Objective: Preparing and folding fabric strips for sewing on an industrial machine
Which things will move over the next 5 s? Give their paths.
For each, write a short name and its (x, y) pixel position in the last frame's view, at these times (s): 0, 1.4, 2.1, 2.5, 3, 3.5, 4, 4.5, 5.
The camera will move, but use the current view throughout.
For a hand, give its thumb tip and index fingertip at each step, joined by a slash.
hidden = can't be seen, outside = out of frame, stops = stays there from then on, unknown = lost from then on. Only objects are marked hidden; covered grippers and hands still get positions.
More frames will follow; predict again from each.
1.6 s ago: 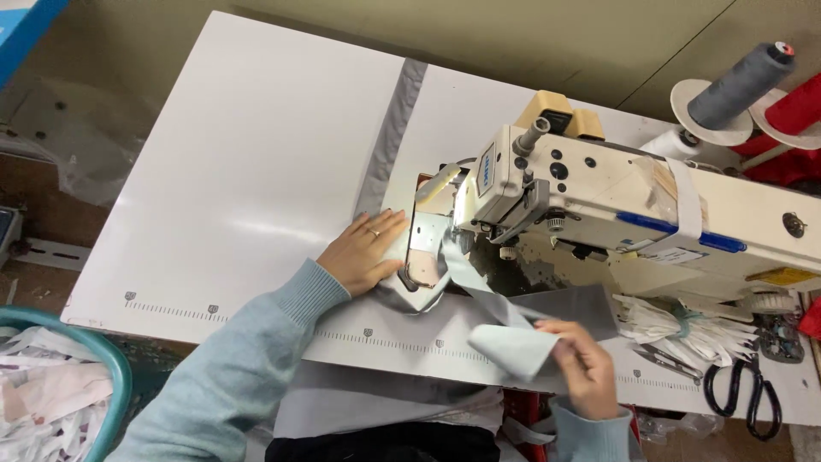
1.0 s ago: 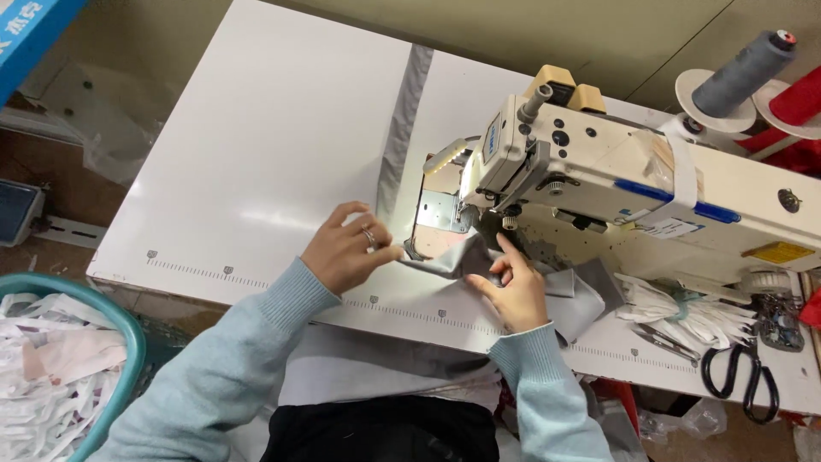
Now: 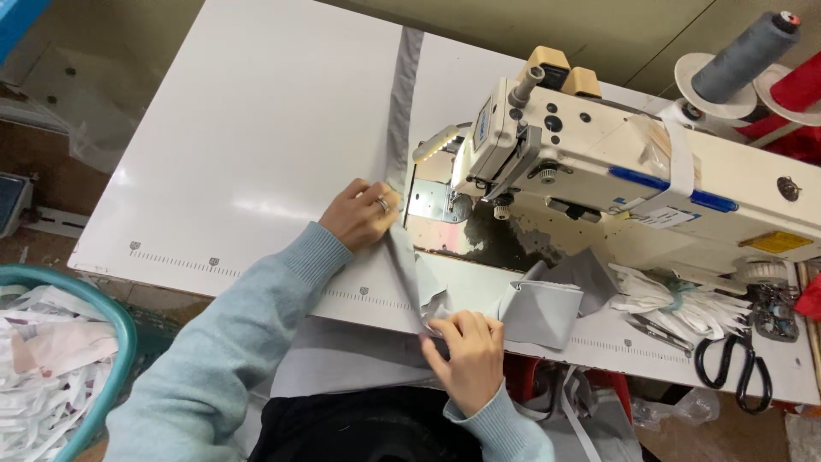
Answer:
long gray fabric strip: (405, 263) (439, 214) (442, 212) (442, 226) (437, 237) (439, 254) (437, 260) (441, 260) (428, 265)
left hand: (387, 195)/(383, 215) (446, 229)/(452, 178) (453, 225)/(452, 180) (431, 201)/(428, 176) (408, 290)/(410, 273) (410, 290)/(417, 278) (422, 310)/(436, 303) (422, 322)/(450, 352) (391, 337)/(400, 374)
right hand: (427, 334)/(432, 325) (427, 260)/(437, 243) (428, 255)/(439, 240) (438, 285)/(473, 253) (434, 301)/(465, 280) (416, 340)/(438, 339) (402, 392)/(410, 417) (420, 401)/(424, 413) (447, 295)/(450, 281)

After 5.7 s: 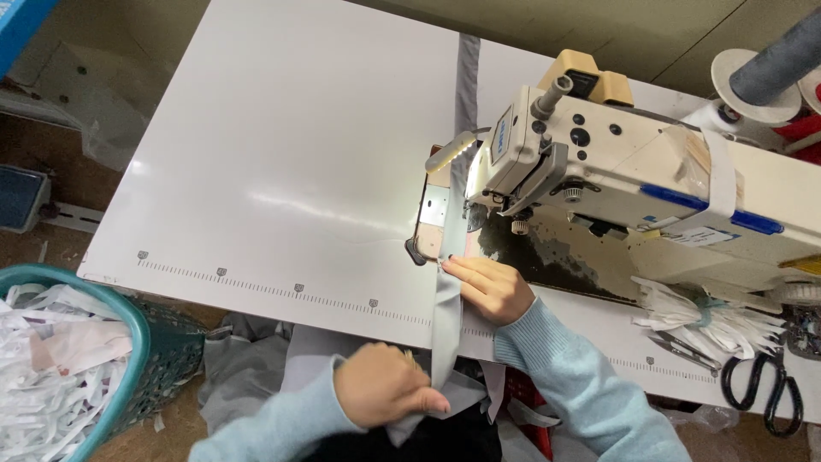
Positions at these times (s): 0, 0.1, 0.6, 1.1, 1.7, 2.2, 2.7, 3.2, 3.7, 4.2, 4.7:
long gray fabric strip: (452, 250) (453, 248) (457, 234) (458, 242) (469, 239) (467, 242) (466, 241) (463, 231) (461, 234) (462, 229) (459, 237)
left hand: (448, 407)/(408, 397) (445, 335)/(426, 325) (456, 206)/(460, 200) (460, 219)/(459, 219) (465, 229)/(460, 221) (462, 223)/(456, 220) (460, 226)/(457, 228) (460, 225)/(462, 224) (458, 227)/(463, 225) (459, 216)/(465, 217) (452, 211)/(462, 210)
right hand: (459, 285)/(455, 282) (458, 291)/(456, 286) (462, 285)/(458, 287) (464, 257)/(463, 256) (469, 236)/(476, 234) (471, 230)/(473, 230) (468, 226)/(471, 222) (468, 243)/(466, 231) (463, 248)/(469, 229) (465, 240)/(469, 219) (466, 253)/(478, 249)

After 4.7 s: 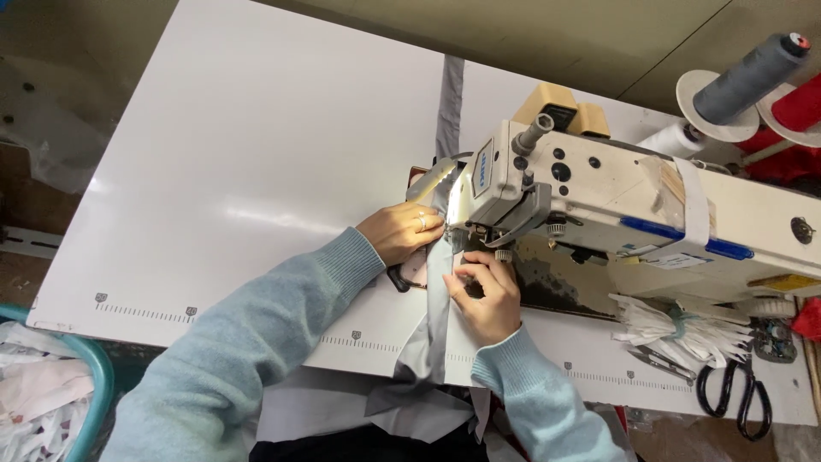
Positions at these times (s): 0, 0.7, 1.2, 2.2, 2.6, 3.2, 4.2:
long gray fabric strip: (440, 261) (436, 278) (435, 276) (427, 315) (429, 311) (436, 280) (437, 250)
left hand: (432, 234)/(442, 231) (396, 323)/(402, 308) (406, 402)/(379, 383) outside outside (439, 222)/(442, 214) (460, 136)/(451, 139)
right hand: (447, 276)/(459, 271) (428, 360)/(445, 344) (424, 405)/(430, 382) (399, 434)/(391, 433) (424, 461)/(406, 443) outside/(421, 456) (436, 348)/(429, 344)

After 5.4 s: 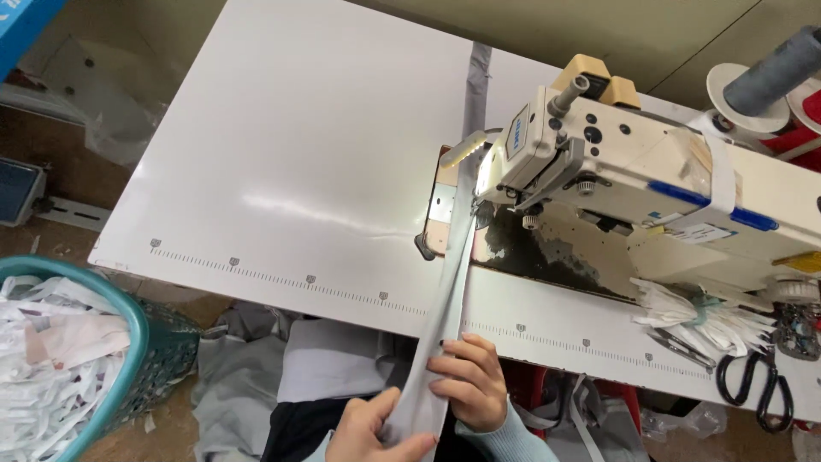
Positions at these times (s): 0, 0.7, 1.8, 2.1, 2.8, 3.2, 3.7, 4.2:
long gray fabric strip: (458, 250) (459, 258) (463, 229) (464, 220) (464, 209) (464, 216) (460, 238) (463, 245)
left hand: (431, 439)/(380, 431) outside/(434, 455) (488, 128)/(479, 134) (490, 106)/(483, 105) (487, 52)/(483, 19) (456, 284)/(468, 260) (421, 428)/(387, 453) (456, 397)/(429, 386)
right hand: (452, 385)/(436, 384) (435, 437)/(420, 409) (454, 370)/(437, 367) (456, 322)/(445, 323) (464, 263)/(454, 265) (479, 269)/(472, 274) (443, 403)/(436, 390) (423, 435)/(420, 428)

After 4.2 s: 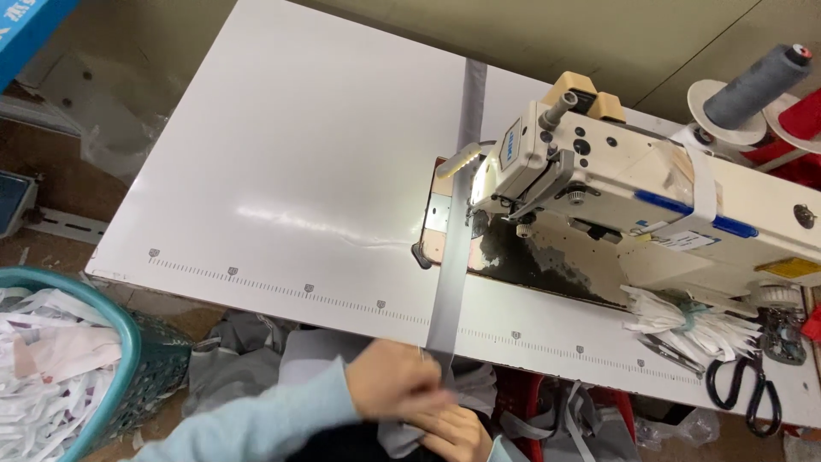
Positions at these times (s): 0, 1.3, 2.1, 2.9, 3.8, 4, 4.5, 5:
long gray fabric strip: (455, 250) (459, 223) (458, 211) (458, 259) (462, 257) (461, 252) (464, 231) (463, 226)
left hand: (451, 400)/(424, 390) (483, 120)/(475, 114) (465, 82)/(447, 63) outside (472, 193)/(475, 185) (471, 193)/(469, 181) (489, 137)/(477, 140) (483, 93)/(476, 90)
right hand: (418, 439)/(415, 433) (459, 309)/(440, 308) (467, 262)/(454, 264) (461, 427)/(452, 417) (444, 453)/(437, 455) (447, 438)/(428, 440) (461, 375)/(436, 371) (466, 302)/(448, 301)

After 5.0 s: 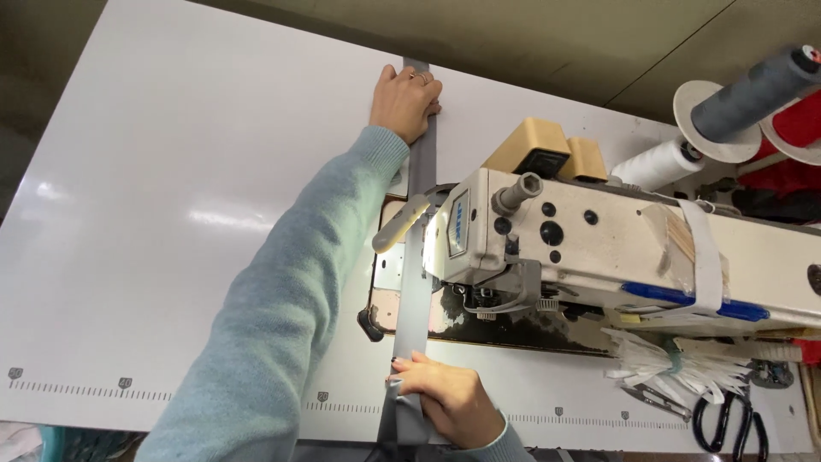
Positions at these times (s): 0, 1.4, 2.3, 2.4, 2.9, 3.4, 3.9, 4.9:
long gray fabric strip: (416, 276) (410, 350) (414, 320) (415, 313) (415, 284) (415, 269) (413, 308) (414, 340)
left hand: (434, 101)/(425, 99) outside (424, 224)/(422, 218) (421, 207)/(428, 198) (432, 141)/(423, 146) (424, 81)/(422, 88) (382, 192)/(371, 165) (394, 431)/(387, 375)
right hand: (420, 384)/(398, 387) outside outside outside (418, 437)/(397, 438) (423, 362)/(402, 358) (418, 400)/(408, 423) outside

